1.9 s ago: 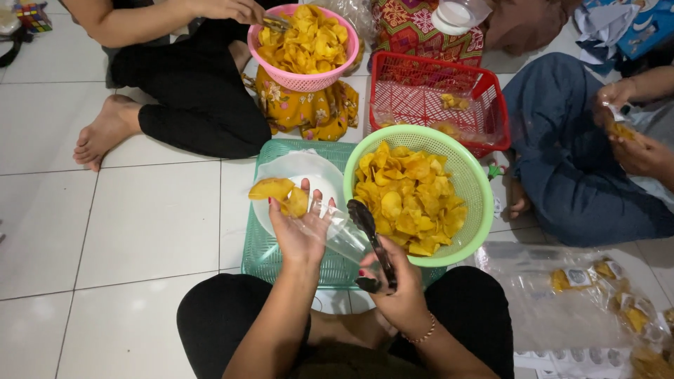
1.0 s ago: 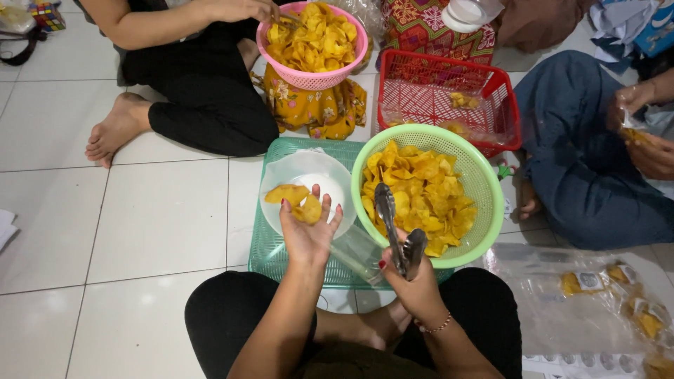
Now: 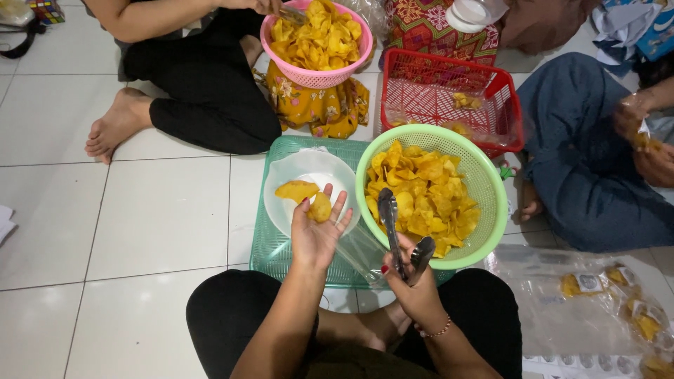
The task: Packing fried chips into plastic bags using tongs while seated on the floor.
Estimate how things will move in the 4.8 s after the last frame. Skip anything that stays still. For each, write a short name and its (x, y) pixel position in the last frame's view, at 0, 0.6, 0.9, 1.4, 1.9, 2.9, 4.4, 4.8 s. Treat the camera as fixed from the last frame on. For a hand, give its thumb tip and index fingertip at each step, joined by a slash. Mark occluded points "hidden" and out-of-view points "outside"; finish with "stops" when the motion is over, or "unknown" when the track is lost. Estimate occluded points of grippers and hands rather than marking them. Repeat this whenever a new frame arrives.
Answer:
metal tongs: (401, 243) (433, 212) (416, 217) (450, 209) (446, 221) (432, 207) (445, 219) (444, 218)
clear plastic bag with chips: (333, 225) (328, 231) (326, 231) (320, 227) (321, 227) (323, 228) (315, 228) (314, 224)
left hand: (307, 201)/(320, 187) (296, 201)/(306, 193) (294, 201)/(303, 193) (291, 198)/(299, 189) (291, 198)/(301, 190) (296, 197)/(303, 189) (290, 200)/(296, 191) (287, 192)/(296, 185)
right hand: (385, 273)/(393, 237) (430, 228)/(454, 208) (410, 232)/(434, 216) (457, 228)/(460, 217) (453, 236)/(456, 225) (436, 221)/(439, 212) (453, 236)/(464, 222) (455, 232)/(459, 224)

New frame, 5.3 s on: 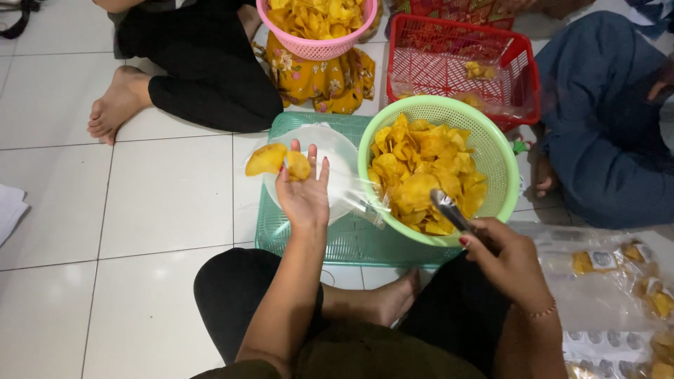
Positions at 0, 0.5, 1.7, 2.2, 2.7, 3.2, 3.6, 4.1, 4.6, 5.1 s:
metal tongs: (456, 216) (400, 222) (372, 220) (372, 218) (412, 212) (422, 212) (413, 220) (407, 222) (403, 225) (407, 211)
clear plastic bag with chips: (319, 181) (349, 192) (344, 199) (338, 192) (342, 198) (348, 195) (350, 202) (342, 197) (335, 205) (349, 210)
round yellow chip: (419, 189) (360, 197) (337, 194) (330, 187) (325, 182) (338, 181) (335, 181) (325, 177) (321, 188) (337, 190)
left hand: (283, 169)/(288, 149) (320, 177)/(324, 164) (340, 191)/(362, 181) (335, 184)/(352, 171) (329, 182)/(341, 169) (342, 186)/(349, 178) (344, 189)/(352, 185) (336, 190)/(338, 182) (309, 184)/(319, 166) (324, 184)/(335, 169)
right hand: (466, 244)/(464, 229) (410, 244)/(408, 229) (380, 243)/(387, 207) (379, 246)/(381, 216) (390, 241)/(401, 213) (396, 233)/(407, 197) (390, 242)/(397, 206) (386, 248)/(392, 211) (386, 252)/(392, 213) (393, 239)/(404, 198)

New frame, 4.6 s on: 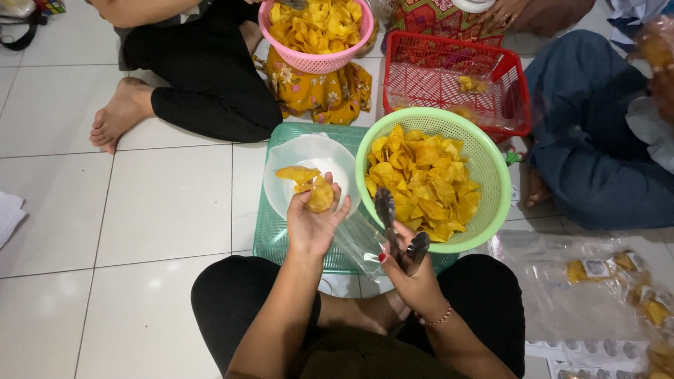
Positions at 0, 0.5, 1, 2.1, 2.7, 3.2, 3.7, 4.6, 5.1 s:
metal tongs: (399, 235) (403, 221) (405, 230) (401, 233) (439, 198) (429, 181) (457, 235) (407, 223) (417, 213)
clear plastic bag with chips: (333, 214) (346, 219) (350, 219) (338, 224) (324, 222) (325, 222) (341, 210) (344, 208) (347, 213)
round yellow chip: (320, 197) (335, 199) (338, 193) (327, 201) (307, 199) (307, 198) (323, 189) (322, 191) (326, 195)
left hand: (308, 193)/(318, 176) (322, 194)/(334, 180) (348, 208)/(353, 190) (313, 195)/(325, 175) (293, 193)/(303, 176) (293, 192)/(303, 178) (307, 181)/(322, 171) (306, 182)/(319, 182) (310, 186)/(325, 178)
right hand: (383, 261)/(389, 223) (389, 249)/(401, 209) (386, 252)/(396, 214) (382, 259)/(393, 219) (442, 224)/(456, 194) (426, 195)/(441, 193) (464, 255)/(463, 226) (420, 238)/(420, 205) (396, 241)/(404, 208)

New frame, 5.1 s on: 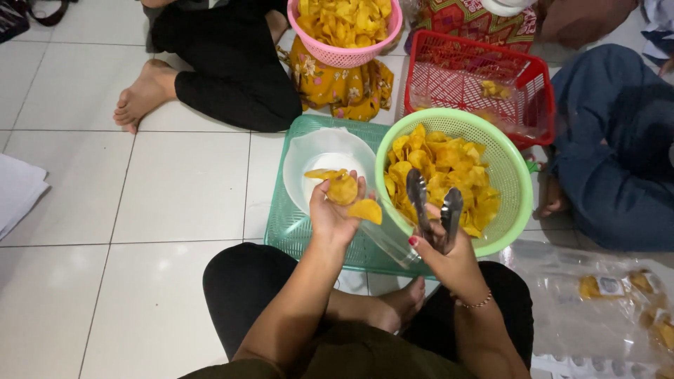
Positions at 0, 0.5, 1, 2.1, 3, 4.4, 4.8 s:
metal tongs: (434, 214) (438, 216) (427, 230) (416, 243) (476, 190) (442, 225) (461, 200)
clear plastic bag with chips: (361, 208) (363, 205) (359, 209) (342, 218) (340, 216) stops
round yellow chip: (341, 189) (349, 179) (343, 182) (329, 191) (325, 190) stops
half-moon yellow chip: (365, 211) (361, 203) (356, 211) (333, 216) (330, 216) stops
left hand: (326, 179)/(341, 173) (335, 181)/(360, 176) (354, 199)/(355, 176) (317, 185)/(335, 168) (310, 183)/(322, 171) stops
right hand: (410, 240)/(420, 208) (412, 240)/(428, 206) (403, 253)/(416, 215) (395, 265)/(398, 228) (470, 204)/(502, 193) (444, 242)/(455, 219) (466, 213)/(468, 201)

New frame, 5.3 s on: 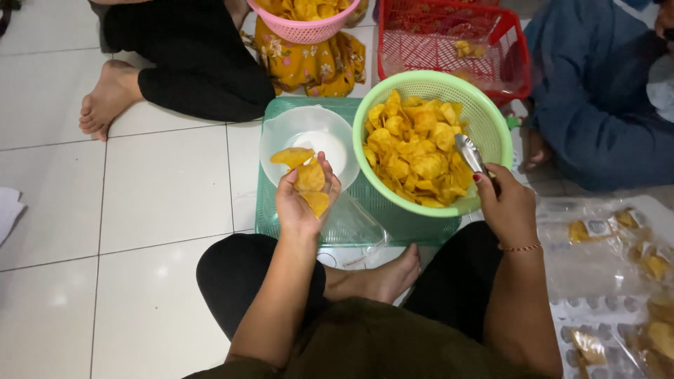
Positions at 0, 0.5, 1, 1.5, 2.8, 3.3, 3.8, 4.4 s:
metal tongs: (474, 160) (508, 208) (531, 251) (487, 337) (461, 152) (454, 162) (447, 166) (392, 170)
clear plastic bag with chips: (324, 201) (327, 223) (319, 243) (300, 224) (307, 142) (311, 150) (314, 154) (335, 153)
round yellow chip: (310, 177) (310, 197) (300, 215) (277, 198) (289, 123) (291, 132) (293, 143) (315, 139)
half-moon yellow chip: (315, 202) (315, 224) (308, 243) (287, 224) (305, 143) (311, 151) (315, 156) (327, 143)
small yellow chip: hidden hidden hidden hidden hidden hidden (398, 154) (352, 157)
left hand: (293, 166)/(307, 155) (296, 194)/(316, 170) (284, 214)/(309, 185) (258, 200)/(277, 173) (274, 120)/(291, 106) (269, 129)/(290, 108) (274, 141)/(284, 125) (340, 148)/(323, 130)
right hand: (477, 177)/(484, 169) (521, 234)/(514, 217) (577, 272)/(513, 246) (587, 340)/(469, 255) (470, 160)/(477, 157) (464, 169)/(470, 164) (456, 180)/(456, 162) (397, 180)/(401, 166)

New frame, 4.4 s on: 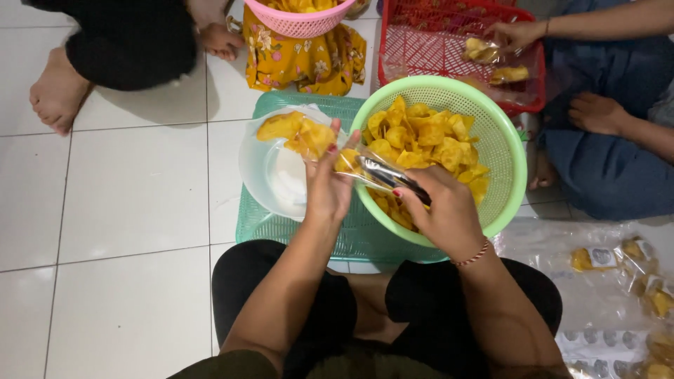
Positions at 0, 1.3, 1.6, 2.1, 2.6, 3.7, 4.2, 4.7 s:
metal tongs: (393, 179) (423, 143) (442, 141) (442, 141) (443, 145) (422, 147) (417, 148) (423, 145)
clear plastic bag with chips: (329, 154) (335, 150) (344, 147) (344, 144) (349, 146) (333, 142) (326, 146) (325, 141)
round yellow chip: (306, 137) (307, 134) (313, 131) (318, 128) (325, 127) (306, 123) (299, 126) (299, 122)
small yellow chip: (349, 161) (338, 153) (346, 149) (342, 144) (342, 140) (333, 144) (324, 148) (327, 141)
left hand: (335, 149)/(317, 126) (323, 143)/(328, 119) (332, 145)/(339, 126) (357, 156)/(343, 120) (353, 152)/(353, 139) (324, 137)/(322, 118) (313, 142)/(307, 115) (330, 163)/(305, 109)
right hand: (399, 191)/(404, 174) (406, 179)/(411, 170) (412, 168)/(418, 163) (413, 167)/(416, 169) (413, 168)/(414, 169) (400, 176)/(405, 170) (398, 176)/(398, 174) (401, 174)/(404, 175)

